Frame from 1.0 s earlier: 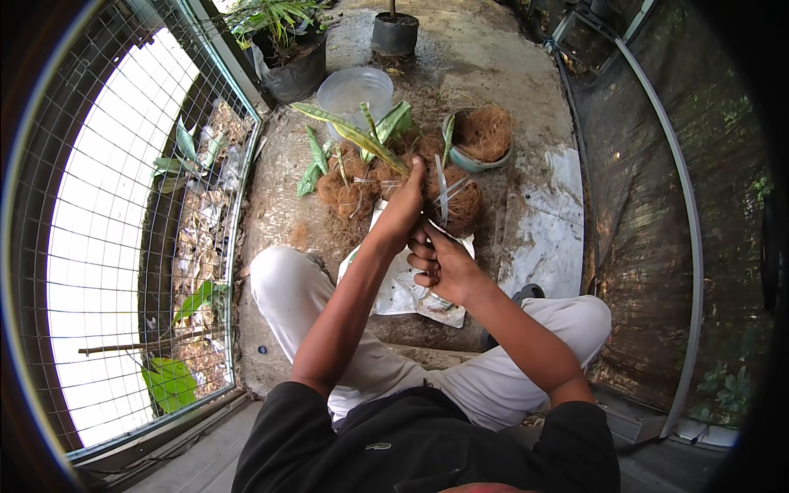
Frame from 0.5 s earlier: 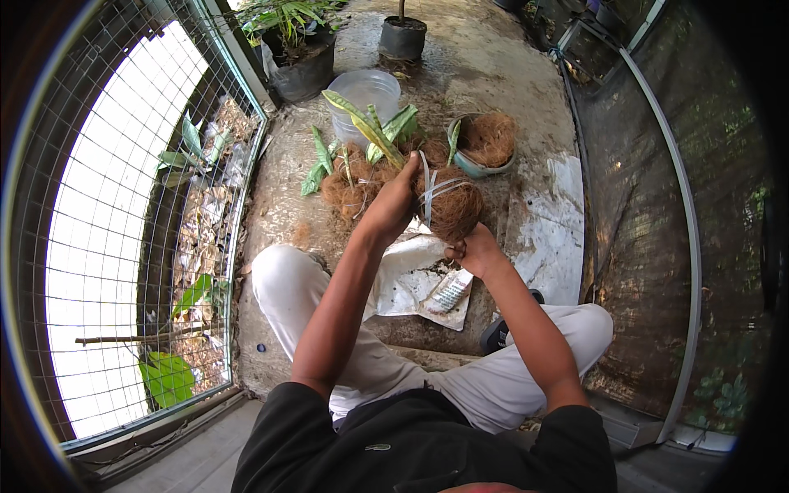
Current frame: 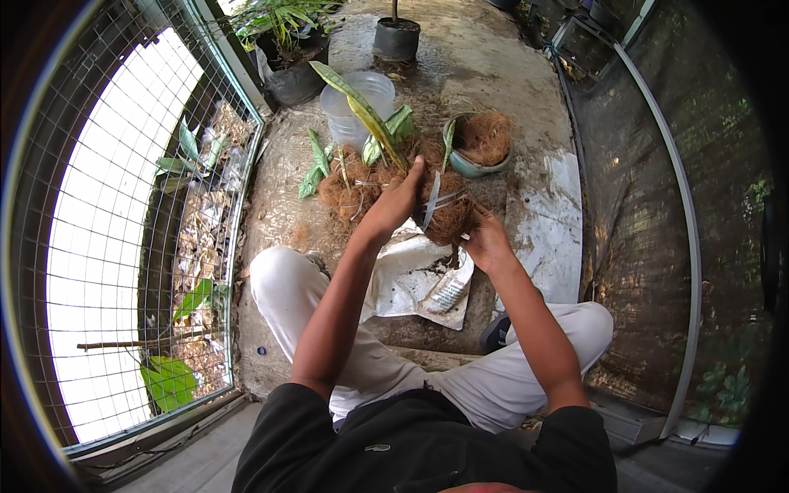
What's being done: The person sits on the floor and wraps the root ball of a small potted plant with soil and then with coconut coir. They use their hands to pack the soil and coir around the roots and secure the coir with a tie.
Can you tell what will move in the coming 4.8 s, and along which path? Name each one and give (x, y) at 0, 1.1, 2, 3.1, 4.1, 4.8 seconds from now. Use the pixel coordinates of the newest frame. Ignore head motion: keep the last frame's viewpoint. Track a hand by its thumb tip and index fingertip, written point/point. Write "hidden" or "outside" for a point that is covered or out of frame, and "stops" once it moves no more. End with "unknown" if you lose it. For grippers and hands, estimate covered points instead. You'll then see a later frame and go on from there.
snake plant with coir-wrapped root ball: (443, 206) (407, 194) (287, 222) (308, 201) (298, 219) (298, 219)
white plastic sack: (413, 274) (413, 274) (413, 274) (413, 274) (413, 274) (396, 268)
left hand: (423, 156)/(428, 175) (443, 239)/(424, 213) (162, 223)/(174, 196) (166, 232)/(176, 207) (173, 218)/(185, 200) (362, 209)/(347, 205)
right hand: (468, 200)/(460, 202) (464, 230)/(453, 228) (337, 242)/(337, 240) (331, 214)/(339, 220) (354, 213)/(357, 220) (459, 273)/(470, 273)

